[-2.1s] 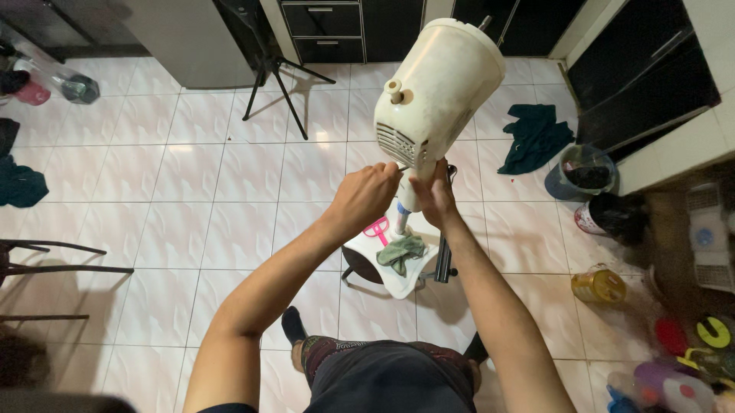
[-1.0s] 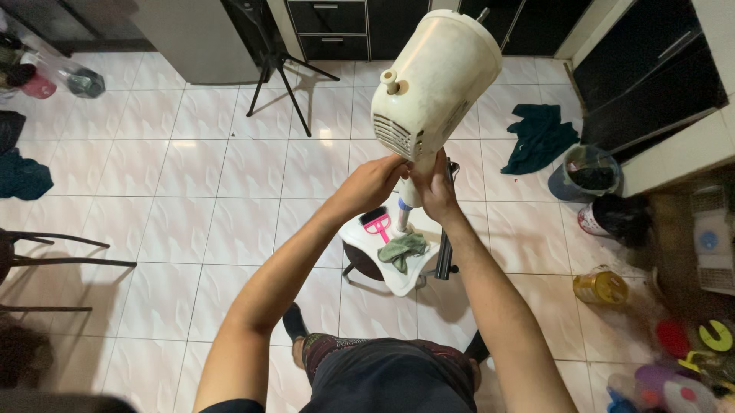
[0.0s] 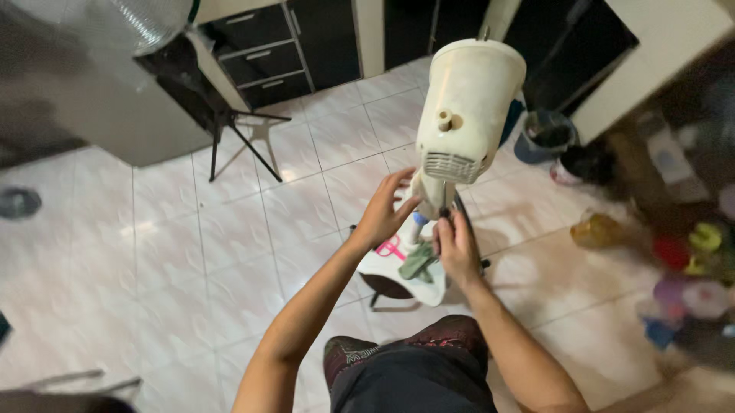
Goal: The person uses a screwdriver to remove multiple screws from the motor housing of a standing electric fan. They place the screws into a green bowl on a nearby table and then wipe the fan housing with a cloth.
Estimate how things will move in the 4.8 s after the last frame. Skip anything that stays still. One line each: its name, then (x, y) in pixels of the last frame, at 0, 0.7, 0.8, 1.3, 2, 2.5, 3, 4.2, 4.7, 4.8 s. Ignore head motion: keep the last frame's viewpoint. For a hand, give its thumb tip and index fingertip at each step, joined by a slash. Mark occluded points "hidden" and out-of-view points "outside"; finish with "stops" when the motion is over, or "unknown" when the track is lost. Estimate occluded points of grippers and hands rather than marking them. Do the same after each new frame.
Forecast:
black-handled screwdriver: (446, 211) (435, 212) (438, 205) (448, 200) (435, 211) (432, 224) (425, 218) stops
white standing fan with bare motor housing: (469, 112) (458, 124) (461, 123) (461, 120) (463, 135) (462, 143) (459, 143) stops
left hand: (418, 202)/(412, 170) (426, 192)/(433, 154) (427, 191)/(431, 153) (427, 194)/(424, 156) (421, 202)/(432, 168) stops
right hand: (441, 220)/(437, 223) (428, 212)/(431, 212) (432, 210)/(441, 207) (441, 212)/(446, 202) (430, 228)/(445, 214) (430, 229)/(434, 223) (426, 218)/(429, 218) (433, 218)/(411, 224) (425, 220)/(417, 227) (427, 217)/(413, 222)

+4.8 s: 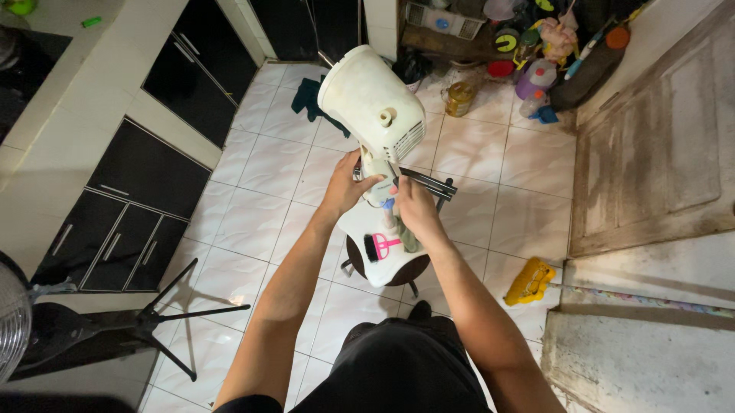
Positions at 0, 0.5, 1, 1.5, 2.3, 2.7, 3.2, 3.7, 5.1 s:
black-handled screwdriver: (395, 179) (404, 180) (405, 176) (405, 175) (410, 176) (411, 178) (418, 224) (421, 210) outside
small metal screw: hidden hidden hidden (391, 166) (393, 159) (390, 157) (389, 191) (370, 252) outside
left hand: (382, 181)/(369, 147) (384, 187)/(367, 170) (386, 183)/(367, 160) (390, 177)/(400, 173) (389, 165)/(397, 160) (386, 162)/(393, 158) (376, 193)/(380, 191) (374, 256)/(364, 257) outside
right hand: (401, 176)/(394, 191) (410, 172)/(400, 192) (403, 186)/(412, 177) (404, 184)/(413, 182) (407, 183)/(413, 176) (407, 185)/(416, 184) (424, 214)/(414, 223) (425, 199)/(412, 217) outside

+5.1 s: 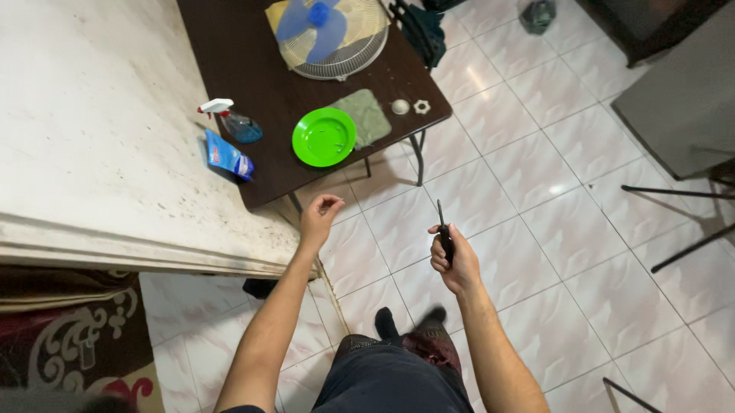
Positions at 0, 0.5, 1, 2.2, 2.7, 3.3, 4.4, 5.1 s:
black-handled screwdriver: (444, 233) (412, 161) (407, 161) outside outside outside outside outside
small metal screw: (340, 202) (310, 158) (312, 156) hidden hidden hidden hidden hidden
left hand: (340, 204)/(338, 202) (313, 158)/(310, 158) (313, 157)/(313, 156) (544, 293)/(547, 297) outside outside outside outside
right hand: (454, 225)/(434, 232) (418, 153)/(403, 161) (414, 154)/(398, 161) outside outside outside outside outside

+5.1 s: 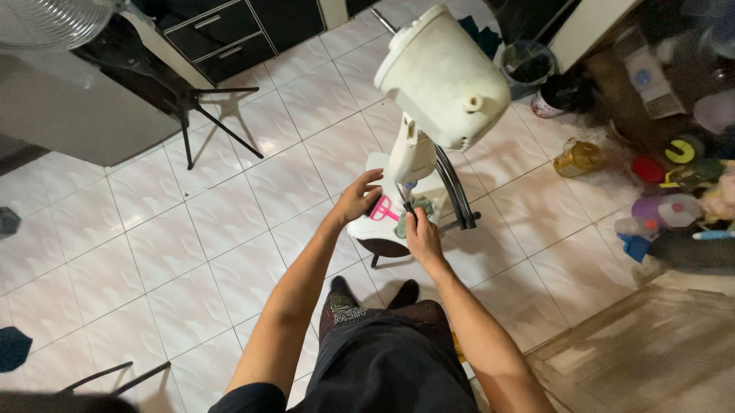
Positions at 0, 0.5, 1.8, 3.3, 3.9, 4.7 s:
black-handled screwdriver: (408, 206) (399, 204) (397, 194) (394, 191) (396, 195) (402, 195)
left hand: (380, 189)/(381, 170) (388, 197)/(386, 156) (390, 183)/(391, 151) (387, 184)/(384, 151) stops
right hand: (408, 214)/(412, 215) (395, 210)/(400, 210) (392, 196)/(400, 199) (391, 195)/(395, 199) (390, 199)/(396, 198) (397, 196)/(402, 200)

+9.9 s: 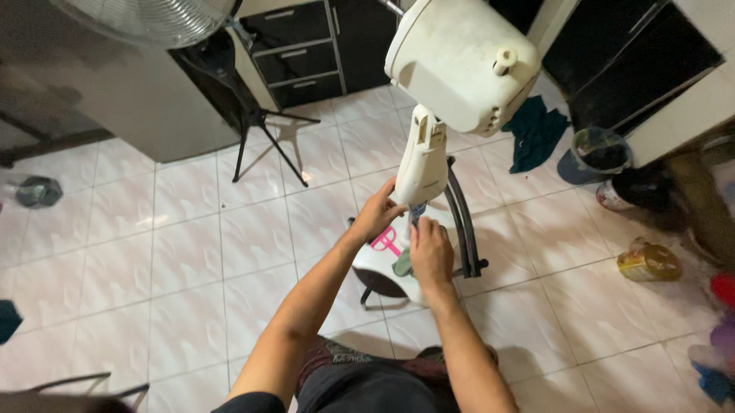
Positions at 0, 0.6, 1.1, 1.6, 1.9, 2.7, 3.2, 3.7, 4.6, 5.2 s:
black-handled screwdriver: (413, 224) (413, 223) (413, 224) (417, 233) (415, 224) (416, 234) (410, 228) (409, 228) (409, 234) (412, 244)
left hand: (407, 210)/(404, 177) (405, 208)/(404, 178) (406, 208)/(404, 176) (405, 211)/(403, 176) (408, 202)/(402, 178) (398, 203)/(395, 190) (398, 210)/(404, 213) stops
right hand: (415, 231)/(420, 233) (414, 232)/(419, 233) (422, 223)/(413, 232) (423, 222)/(409, 236) (410, 232)/(420, 231) (413, 226)/(410, 235) (417, 223)/(407, 236) (403, 230)/(412, 230) (402, 237)/(414, 235) (405, 245)/(412, 248)

